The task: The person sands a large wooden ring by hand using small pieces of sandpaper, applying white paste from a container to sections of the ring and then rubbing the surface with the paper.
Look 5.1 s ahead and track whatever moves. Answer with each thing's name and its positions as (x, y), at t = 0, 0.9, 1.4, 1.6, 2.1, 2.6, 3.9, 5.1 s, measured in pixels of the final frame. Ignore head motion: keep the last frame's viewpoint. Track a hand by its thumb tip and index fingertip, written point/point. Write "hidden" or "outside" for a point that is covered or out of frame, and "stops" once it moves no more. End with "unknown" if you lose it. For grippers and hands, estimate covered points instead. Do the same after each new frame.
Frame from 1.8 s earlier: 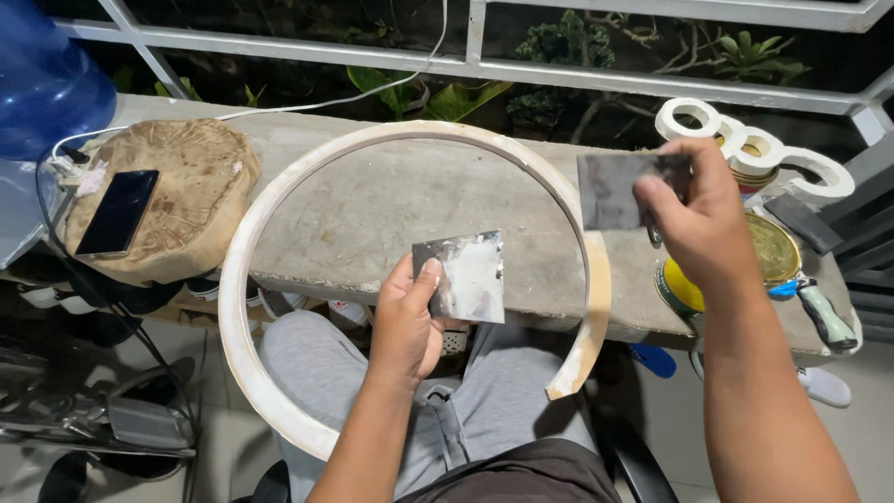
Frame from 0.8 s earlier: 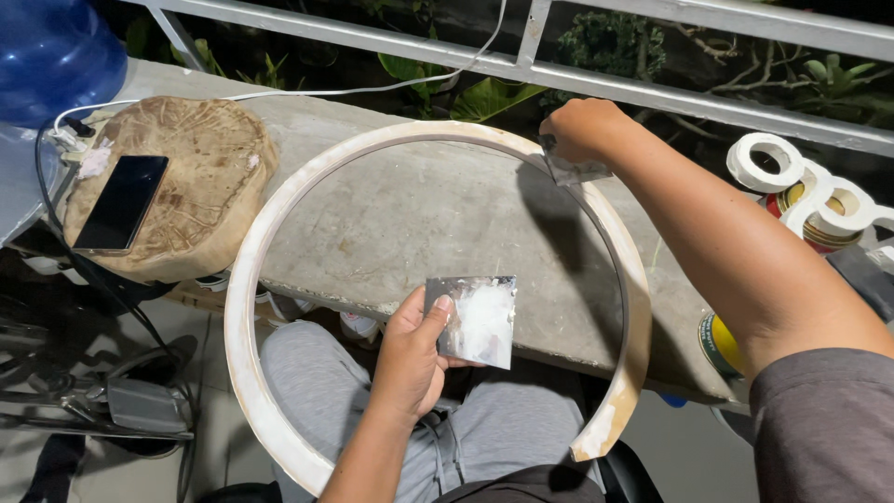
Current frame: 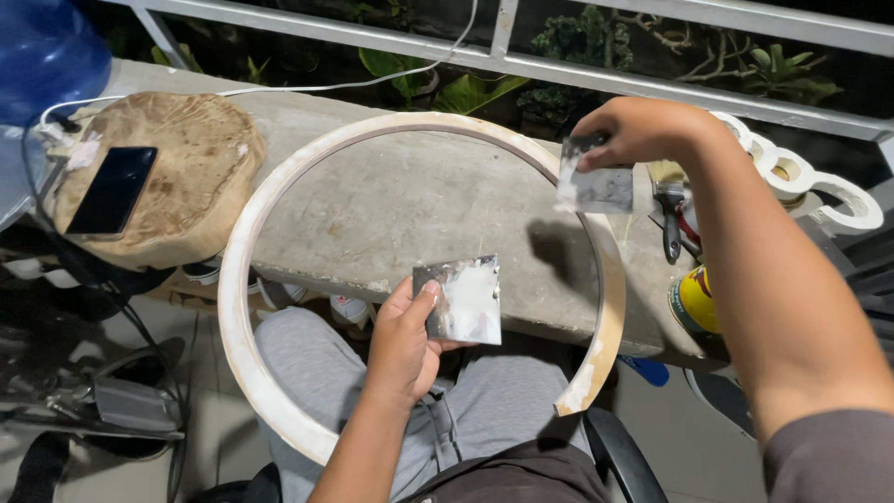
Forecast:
square metal scraper blade with white putty: (458, 299) (436, 306) (439, 320) (439, 321) (436, 312) (437, 299) (510, 371) (525, 394)
square grey metal scraper blade: (596, 175) (548, 297) (526, 283) (515, 294) (496, 328) (495, 363) (629, 248) (615, 286)
left hand: (435, 285)/(444, 274) (409, 302)/(412, 282) (426, 305)/(433, 289) (426, 308)/(433, 288) (420, 304)/(426, 285) (415, 290)/(420, 274) (498, 358)/(499, 340) (515, 383)/(522, 365)
right hand: (583, 165)/(569, 152) (569, 318)/(541, 290) (551, 277)/(524, 272) (532, 291)/(510, 289) (517, 320)/(501, 319) (514, 355)/(496, 357) (642, 253)/(618, 235) (638, 294)/(607, 283)

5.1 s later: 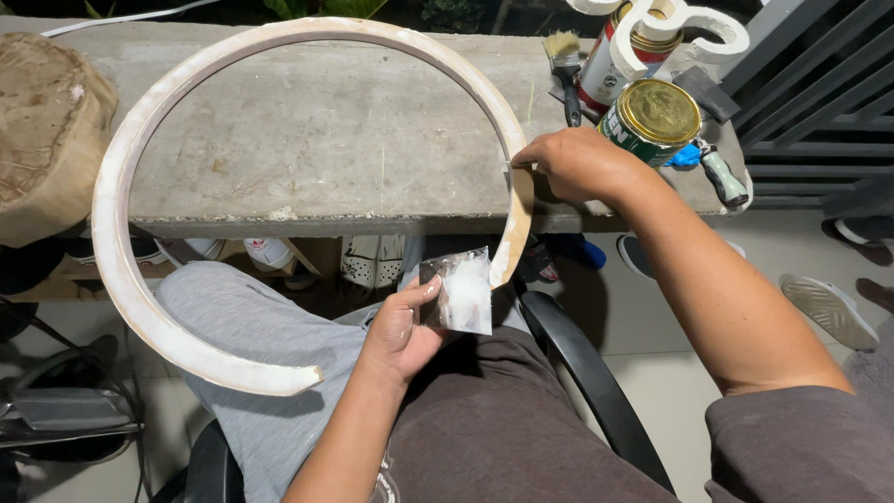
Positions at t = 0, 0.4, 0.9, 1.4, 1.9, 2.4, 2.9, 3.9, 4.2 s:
square metal scraper blade with white putty: (455, 291) (453, 288) (450, 285) (451, 283) (455, 282) (448, 281) (469, 250) (486, 226) (492, 221)
square grey metal scraper blade: (522, 166) (524, 182) (524, 205) (519, 240) (509, 271) (513, 316) (560, 256) (599, 219) (588, 199)
left hand: (443, 282)/(448, 265) (438, 280)/(443, 262) (433, 276)/(438, 257) (433, 277)/(437, 254) (435, 277)/(437, 254) (431, 275)/(437, 254) (442, 253)/(443, 233) (469, 198)/(473, 191) (479, 193)/(487, 191)
right hand: (544, 169)/(515, 166) (548, 187)/(518, 186) (544, 215)/(519, 211) (543, 255)/(514, 247) (526, 284)/(503, 273) (551, 319)/(505, 311) (573, 281)/(560, 236) (614, 209)/(618, 166) (599, 188)/(601, 148)

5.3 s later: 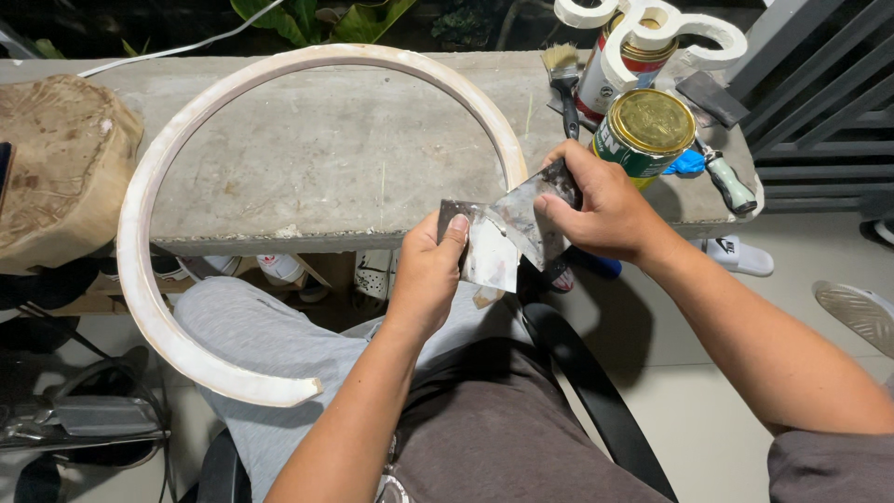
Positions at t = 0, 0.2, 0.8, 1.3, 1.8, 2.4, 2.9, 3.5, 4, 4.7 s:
square metal scraper blade with white putty: (479, 247) (480, 250) (473, 243) (428, 237) (449, 296) (455, 299) (446, 297) (454, 298) (447, 293) (449, 292)
square grey metal scraper blade: (538, 214) (535, 219) (528, 239) (574, 200) (514, 234) (509, 255) (506, 275) (531, 236) (502, 242) (491, 298)
left hand: (459, 215)/(471, 227) (458, 219)/(468, 231) (455, 216)/(469, 227) (399, 226)/(409, 220) (432, 278)/(453, 275) (436, 283)/(458, 277) (424, 280)/(457, 277) (433, 283)/(459, 274) (425, 283)/(459, 278) (431, 275)/(454, 268)
right hand: (543, 201)/(546, 171) (542, 208)/(545, 174) (533, 228)/(535, 200) (592, 201)/(590, 177) (526, 237)/(514, 231) (534, 268)/(502, 259) (543, 284)/(505, 278) (564, 245)/(521, 231) (533, 252)/(502, 245) (517, 310)/(494, 310)

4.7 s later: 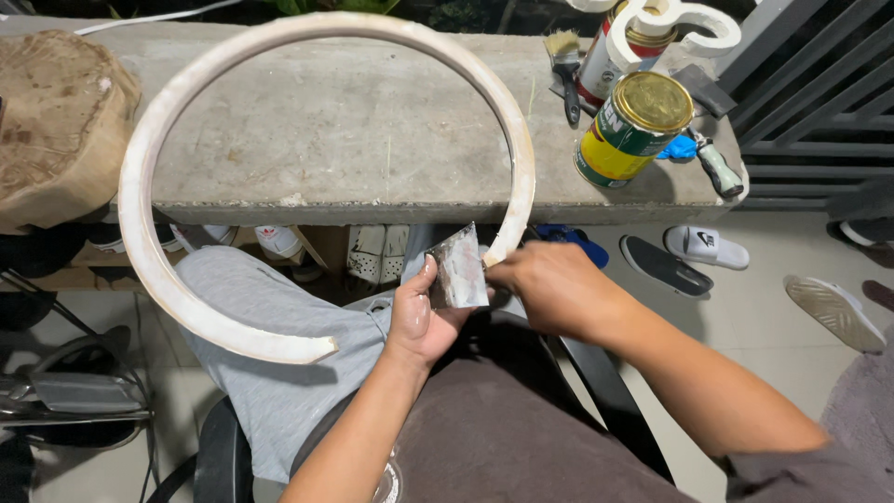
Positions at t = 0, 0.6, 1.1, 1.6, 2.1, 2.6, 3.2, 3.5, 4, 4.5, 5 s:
square metal scraper blade with white putty: (457, 268) (463, 273) (465, 271) (465, 270) (465, 272) (465, 273) (466, 272) (465, 270) (467, 272) (439, 266) (444, 180)
square grey metal scraper blade: (500, 272) (523, 212) (523, 224) (543, 229) (522, 260) (521, 211) (535, 190) (515, 221) (517, 220) (588, 202) (498, 196)
left hand: (440, 250)/(463, 245) (442, 258)/(462, 251) (447, 257)/(465, 248) (445, 254)/(464, 247) (445, 257)/(465, 248) (446, 257)/(466, 250) (446, 257)/(464, 250) (444, 256)/(463, 249) (447, 257)/(462, 249) (412, 257)/(421, 249) (429, 180)/(428, 171)
right hand: (526, 284)/(503, 285) (550, 216)/(520, 212) (557, 233)/(524, 228) (570, 244)/(529, 221) (556, 266)/(522, 264) (547, 227)/(517, 220) (560, 199)/(528, 183) (544, 240)/(517, 230) (542, 239)/(516, 229) (592, 215)/(573, 173) (501, 204)/(474, 191)

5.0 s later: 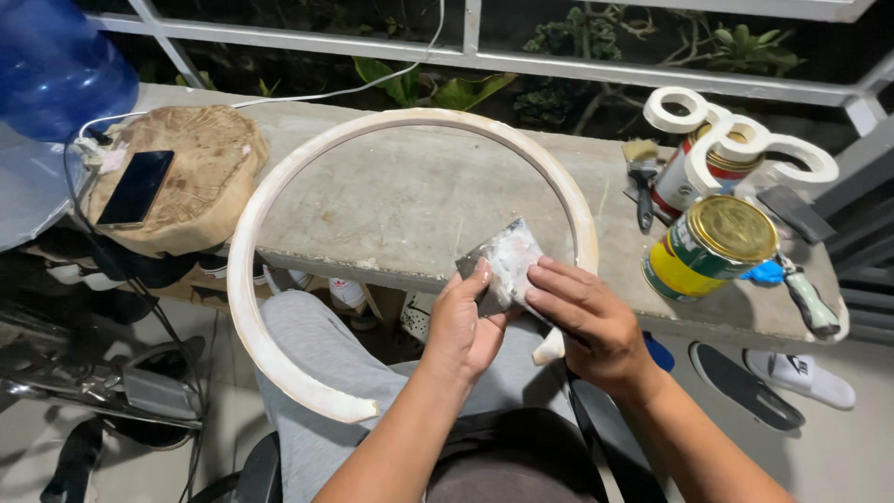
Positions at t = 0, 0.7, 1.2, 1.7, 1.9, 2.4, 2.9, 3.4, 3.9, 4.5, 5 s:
square metal scraper blade with white putty: (500, 265) (488, 240) (450, 201) (450, 187) (441, 179) (448, 159) (482, 128) (484, 114) (489, 132) (480, 144) (451, 119)
square grey metal scraper blade: (548, 300) (546, 246) (572, 207) (503, 212) (489, 193) (490, 137) (524, 102) (512, 152) (512, 140) (541, 116) (513, 174)
left hand: (486, 264)/(487, 254) (476, 235)/(476, 223) (426, 194)/(429, 185) (427, 188)/(438, 191) (422, 179)/(432, 182) (433, 154)/(443, 157) (469, 115)/(477, 122) (468, 111)/(480, 112) (475, 131)/(485, 130) (475, 141)/(481, 137) (442, 119)/(446, 116)
right hand: (549, 307)/(524, 293) (570, 265)/(514, 246) (597, 233)/(562, 191) (523, 237)/(474, 216) (516, 221)/(469, 196) (516, 152)/(477, 134) (544, 119)/(514, 92) (531, 172)/(501, 138) (522, 165)/(495, 133) (553, 95)/(565, 102) (505, 165)/(517, 146)

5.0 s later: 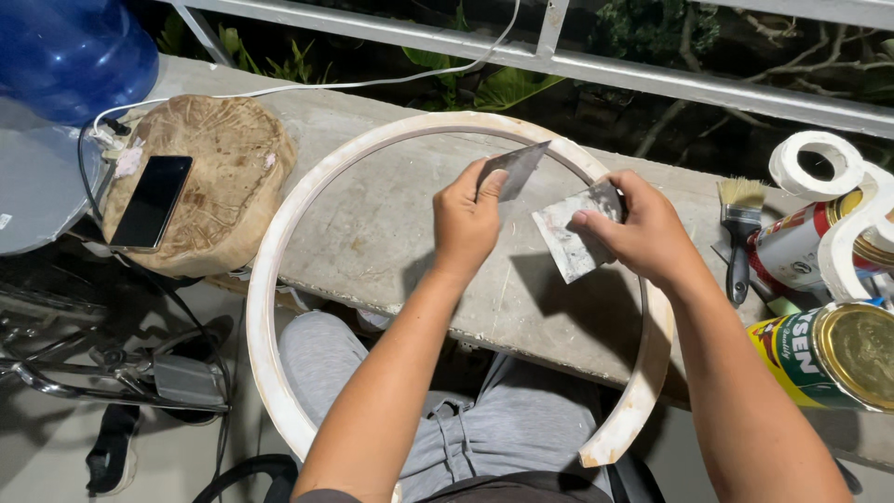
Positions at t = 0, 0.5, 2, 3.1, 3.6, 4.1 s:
square metal scraper blade with white putty: (511, 170) (517, 171) (482, 201) (511, 251) (474, 216) (489, 236)
square grey metal scraper blade: (578, 231) (605, 199) (504, 228) (575, 181) (563, 237) (573, 225)
left hand: (500, 171)/(505, 164) (502, 184)/(515, 188) (492, 198)/(501, 214) (520, 256)/(527, 264) (474, 221)/(482, 233) (466, 207)/(482, 227)
right hand: (569, 220)/(588, 195) (603, 201)/(599, 185) (517, 254)/(502, 244) (596, 155)/(602, 150) (562, 222)/(567, 190) (561, 209)/(544, 181)

